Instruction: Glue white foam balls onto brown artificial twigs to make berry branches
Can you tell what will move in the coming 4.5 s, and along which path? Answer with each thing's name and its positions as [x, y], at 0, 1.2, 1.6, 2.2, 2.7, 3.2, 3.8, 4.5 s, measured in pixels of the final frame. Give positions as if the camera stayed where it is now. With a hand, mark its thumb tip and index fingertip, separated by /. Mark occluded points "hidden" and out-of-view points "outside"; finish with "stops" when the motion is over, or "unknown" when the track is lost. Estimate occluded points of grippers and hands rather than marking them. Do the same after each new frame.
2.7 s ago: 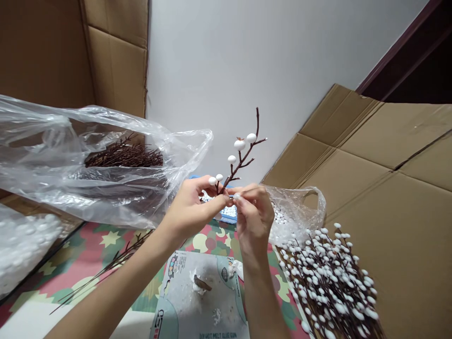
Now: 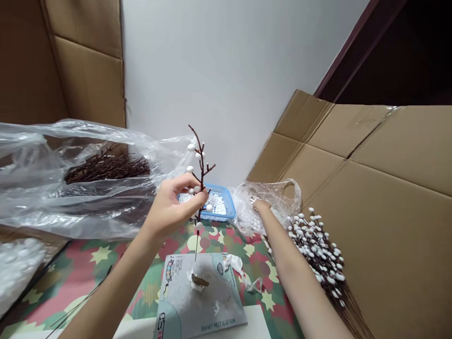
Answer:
brown twig with white berries: [201, 190] [190, 190] [204, 205] [214, 206] [215, 208] [219, 215] [217, 215] [216, 212]
white foam ball: [209, 206] [196, 200] [208, 221] [213, 223] [214, 222] [220, 228] stops
white foam ball: hidden hidden [231, 195] [227, 199] [235, 196] [237, 203] [230, 204] [227, 206]
left hand: [207, 192]/[203, 199] [198, 187]/[193, 192] [215, 202]/[212, 206] [223, 208]/[216, 213] [225, 208]/[215, 215] [229, 215]/[218, 219] [227, 214]/[217, 217] [226, 214]/[213, 218]
right hand: [247, 194]/[251, 191] [254, 196]/[256, 198] [226, 195]/[225, 187] [227, 201]/[223, 195] [236, 195]/[235, 186] [238, 200]/[244, 201] [233, 201]/[236, 205] [228, 203]/[231, 209]

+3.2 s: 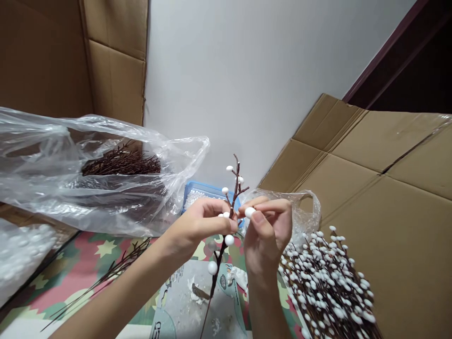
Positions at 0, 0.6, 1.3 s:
white foam ball: [249, 213] [241, 214] [238, 216]
right hand: [251, 210]/[258, 212] [245, 210]/[249, 216] [239, 212]/[243, 219]

